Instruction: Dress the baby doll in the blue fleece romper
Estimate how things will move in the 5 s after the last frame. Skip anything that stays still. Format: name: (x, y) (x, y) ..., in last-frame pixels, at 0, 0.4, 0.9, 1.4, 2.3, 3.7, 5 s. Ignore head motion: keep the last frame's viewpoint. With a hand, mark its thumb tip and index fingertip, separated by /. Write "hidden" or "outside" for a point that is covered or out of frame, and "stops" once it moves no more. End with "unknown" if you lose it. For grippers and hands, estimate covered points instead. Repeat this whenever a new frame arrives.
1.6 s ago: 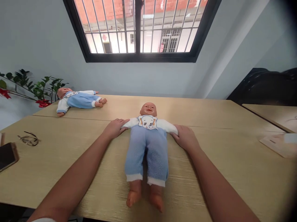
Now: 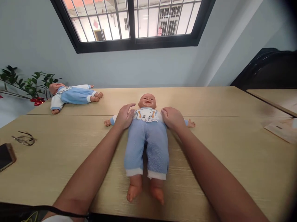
baby doll in blue and white: (147, 128) (148, 129) (148, 128) (147, 130) (148, 132) (163, 118) (231, 97)
left hand: (133, 109)/(135, 105) (118, 119)/(117, 116) (120, 123)/(119, 117) (132, 124)/(131, 113) (143, 138)/(142, 121) (122, 109)/(129, 108) (132, 121)/(133, 122)
right hand: (163, 111)/(163, 112) (176, 122)/(179, 120) (178, 125)/(179, 121) (169, 126)/(169, 117) (149, 143)/(150, 123) (141, 138)/(139, 127) (208, 96)/(207, 94)

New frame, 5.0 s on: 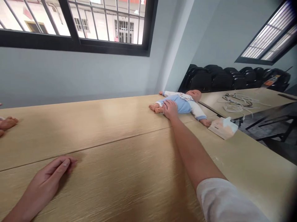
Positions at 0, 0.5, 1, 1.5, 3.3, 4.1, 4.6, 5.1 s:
baby doll in blue and white: (4, 125) (4, 125) outside hidden hidden (36, 202) (47, 205) (31, 214)
blue fleece romper: outside outside outside hidden outside (71, 175) (78, 175) (71, 177)
left hand: (69, 163)/(75, 162) (65, 153)/(78, 153) (2, 131)/outside unknown
right hand: (164, 104)/(164, 101) (153, 117)/(151, 109) (146, 133)/(143, 125) (147, 134)/(143, 130) outside (84, 148)/(82, 150) (80, 144)/(91, 150) unknown

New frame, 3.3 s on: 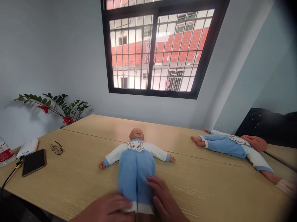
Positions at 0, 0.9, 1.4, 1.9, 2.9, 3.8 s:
baby doll in blue and white: (136, 160) (139, 153) (142, 155) (139, 155) (141, 149) (148, 154)
blue fleece romper: (136, 173) (139, 154) (142, 156) (136, 156) (133, 149) (140, 155)
left hand: outside/(133, 208) (133, 145)/(130, 147) (136, 142)/(133, 146) (132, 149)/(131, 147) (133, 148)/(132, 149) (136, 156)/(135, 154)
right hand: (153, 196)/(145, 184) (150, 145)/(147, 146) (149, 142)/(150, 149) unknown

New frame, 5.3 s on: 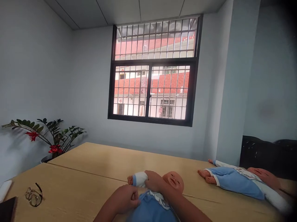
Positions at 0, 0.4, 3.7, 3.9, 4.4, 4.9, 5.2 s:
baby doll in blue and white: (154, 205) (158, 208) (162, 200) (161, 200) (161, 198) (164, 209) (162, 206)
blue fleece romper: (151, 210) outside hidden hidden hidden hidden (190, 199)
left hand: (137, 202)/(135, 201) (140, 199)/(137, 199) (158, 198)/(161, 188) (159, 197)/(162, 188) (160, 194)/(161, 187) outside/(168, 209) outside
right hand: (146, 183)/(142, 179) (175, 191)/(172, 191) unknown

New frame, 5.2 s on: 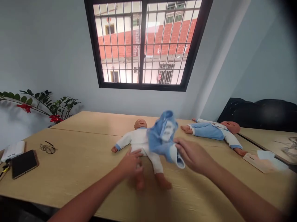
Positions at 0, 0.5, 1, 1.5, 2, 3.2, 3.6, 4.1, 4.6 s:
baby doll in blue and white: (143, 144) (139, 140) stops
blue fleece romper: (165, 139) (148, 185) (155, 173) (146, 187) (151, 187) (147, 191) (141, 180) (139, 172) (143, 170)
left hand: (144, 169)/(143, 168) (145, 173)/(146, 171) (135, 170)/(137, 154) (139, 152)/(136, 157) (136, 148)/(133, 161) (119, 132)/(125, 140) (136, 145)/(135, 139) (131, 153)/(133, 150) (134, 164)/(134, 162)
right hand: (174, 146)/(173, 149) (163, 160)/(155, 151) (178, 154)/(177, 158) (156, 155)/(154, 152) (166, 163)/(164, 161) (182, 137)/(182, 149) (141, 145)/(142, 144) (139, 138)/(139, 143) (140, 151)/(137, 152)

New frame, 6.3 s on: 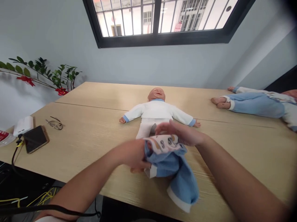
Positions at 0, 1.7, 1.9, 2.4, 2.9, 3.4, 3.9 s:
baby doll in blue and white: (157, 117) (166, 115) (166, 114) (167, 115) (168, 115) (165, 114) (165, 115)
blue fleece romper: (171, 165) (142, 141) (141, 138) (146, 136) (153, 136) (164, 129) (171, 135)
left hand: (153, 167)/(164, 156) (135, 120)/(124, 118) (138, 124)/(128, 127) (138, 126)/(140, 120) (144, 130)/(137, 116) (135, 122)/(127, 110) (140, 156)/(133, 146)
right hand: (165, 121)/(155, 131) (160, 127)/(147, 122) (162, 125)/(150, 118) (156, 125)/(152, 121) (152, 124)/(149, 117) (174, 109)/(166, 110) (177, 120)/(171, 124)

